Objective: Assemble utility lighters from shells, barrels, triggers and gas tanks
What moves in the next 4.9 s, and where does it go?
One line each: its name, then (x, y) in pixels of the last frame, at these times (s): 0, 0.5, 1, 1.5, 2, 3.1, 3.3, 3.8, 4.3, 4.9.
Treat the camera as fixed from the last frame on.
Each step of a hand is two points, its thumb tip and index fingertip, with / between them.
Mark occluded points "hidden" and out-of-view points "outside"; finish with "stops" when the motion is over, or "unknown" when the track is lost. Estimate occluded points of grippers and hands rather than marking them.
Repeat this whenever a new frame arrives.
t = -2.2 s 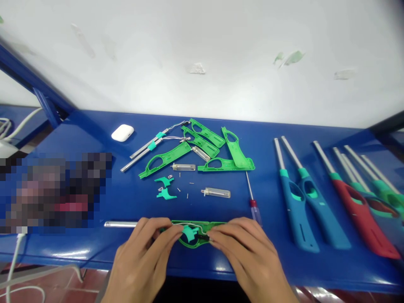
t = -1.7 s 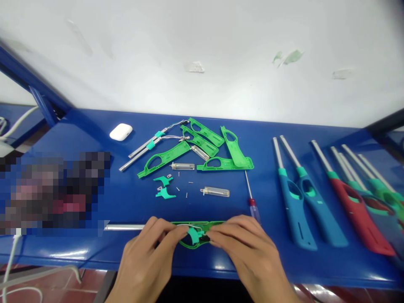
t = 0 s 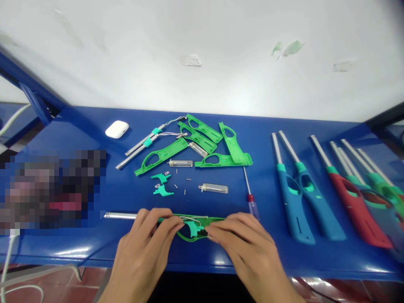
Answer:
left hand: (170, 226)/(180, 223) (175, 216)/(181, 219) (178, 216)/(182, 216) (179, 216)/(182, 215) (179, 227)/(188, 219) (181, 227)/(197, 223) (173, 225)/(180, 209) (154, 217)/(167, 214) (155, 221)/(165, 210) (153, 222)/(164, 209)
right hand: (218, 235)/(206, 234) (216, 235)/(206, 233) (220, 236)/(209, 234) (219, 235)/(208, 232) (220, 236)/(206, 230) (214, 241)/(205, 233) (214, 239)/(206, 235) (222, 233)/(207, 229) (234, 189)/(225, 178) (229, 165)/(229, 167)

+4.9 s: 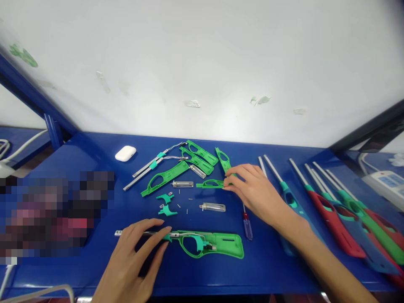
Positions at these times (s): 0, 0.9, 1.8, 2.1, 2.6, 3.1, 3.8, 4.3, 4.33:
clear gas tank: (183, 184) (183, 184) (205, 174) (212, 175) (218, 170) (217, 173) (215, 177) (213, 182) (213, 182)
small metal valve lever: (170, 194) (170, 193) hidden hidden (206, 164) (206, 166) hidden hidden hidden
left hand: (159, 242)/(170, 228) (164, 194)/(169, 189) (176, 193)/(171, 187) (183, 174)/(177, 173) (206, 163)/(207, 164) (204, 165)/(210, 164) (207, 170)/(201, 180) (211, 179)/(201, 185) (211, 179)/(201, 186)
right hand: (226, 185)/(226, 187) (209, 200)/(207, 197) (206, 178)/(208, 174) (214, 178)/(214, 173) (220, 174)/(215, 171) (221, 178)/(213, 172) (219, 181)/(208, 174) (219, 184)/(209, 185) (219, 184)/(209, 185)

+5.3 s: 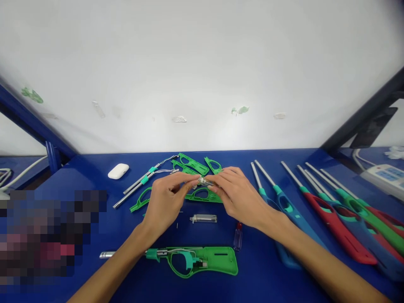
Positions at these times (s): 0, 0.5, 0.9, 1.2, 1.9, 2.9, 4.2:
green lighter shell with metal barrel: (183, 258) (183, 258) (183, 258) (183, 258) (183, 258) (199, 262) (198, 266)
clear gas tank: (208, 183) (214, 182) (216, 179) (214, 181) (217, 176) (219, 255) (219, 250)
small metal valve lever: (199, 178) (206, 179) (195, 185) (193, 189) hidden hidden (207, 249)
left hand: (197, 181)/(201, 180) (202, 184)/(206, 178) (199, 184)/(195, 190) (198, 187)/(194, 184) (204, 200)/(196, 199) (195, 245)/(201, 254) (196, 246)/(207, 252)
right hand: (210, 187)/(203, 183) (211, 184)/(208, 180) (211, 183)/(209, 177) (208, 184)/(207, 177) (211, 185)/(211, 175) (218, 259)/(207, 249) (221, 253)/(211, 240)

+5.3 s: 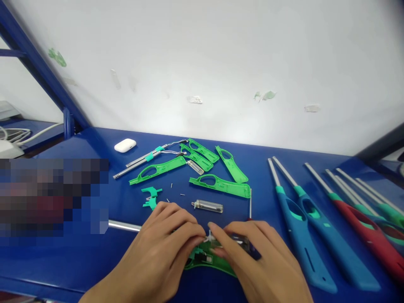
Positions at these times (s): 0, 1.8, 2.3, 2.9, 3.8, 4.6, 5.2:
green lighter shell with metal barrel: (194, 255) (195, 251) (196, 250) (196, 249) (184, 257) stops
clear gas tank: (226, 242) hidden hidden (225, 251) (227, 255) stops
small metal valve lever: (208, 238) (208, 249) (210, 248) (211, 247) hidden hidden hidden
green lighter shell cover: (221, 185) (221, 185) (221, 185) (221, 185) (219, 186) (224, 201) (224, 201)
left hand: (193, 230)/(207, 241) (195, 260)/(206, 246) (201, 259)/(210, 260) (204, 254)/(208, 261) (173, 228)/(185, 232) (175, 233)/(184, 244) (173, 231)/(180, 246)

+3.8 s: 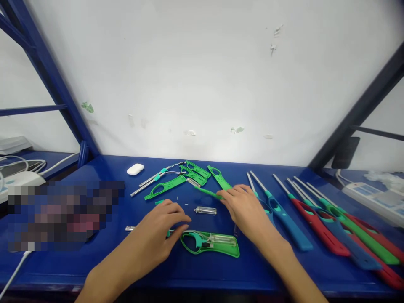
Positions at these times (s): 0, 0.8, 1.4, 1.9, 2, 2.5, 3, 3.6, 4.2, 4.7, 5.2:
green lighter shell cover: (213, 194) (217, 203) (217, 203) (218, 203) (218, 200) (217, 217) (210, 230) (209, 241) stops
left hand: (186, 222)/(194, 224) (185, 230)/(192, 238) (184, 229)/(189, 240) (186, 232)/(189, 246) (186, 231)/(190, 243) (179, 211)/(192, 200) (177, 223)/(186, 222) (170, 233)/(189, 238) (173, 231)/(189, 236) (165, 233)/(186, 244) (163, 234)/(185, 236)
right hand: (220, 201)/(218, 197) (200, 239)/(195, 242) (200, 239)/(195, 242) (229, 208)/(220, 203) (230, 205)/(221, 201) (232, 211)/(218, 211) (219, 238)/(212, 222) (223, 251)/(213, 242) (225, 250)/(212, 239) (222, 246)/(215, 241) (223, 245)/(214, 236)

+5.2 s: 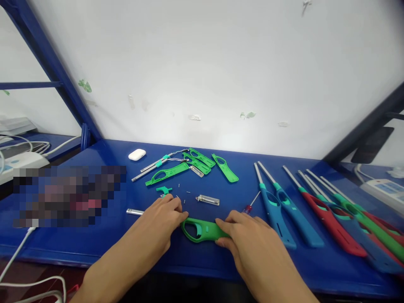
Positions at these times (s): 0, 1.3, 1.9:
green lighter shell with metal barrel: (195, 231) (203, 216) (214, 211)
teal plastic trigger: (198, 230) (215, 218) (228, 215)
green lighter shell cover: (210, 230) (218, 219) (228, 213)
left hand: (163, 221)/(186, 224) (187, 209)/(204, 203) (180, 205)/(190, 201)
right hand: (225, 235)/(215, 226) (217, 226)/(211, 210) (227, 222)/(222, 208)

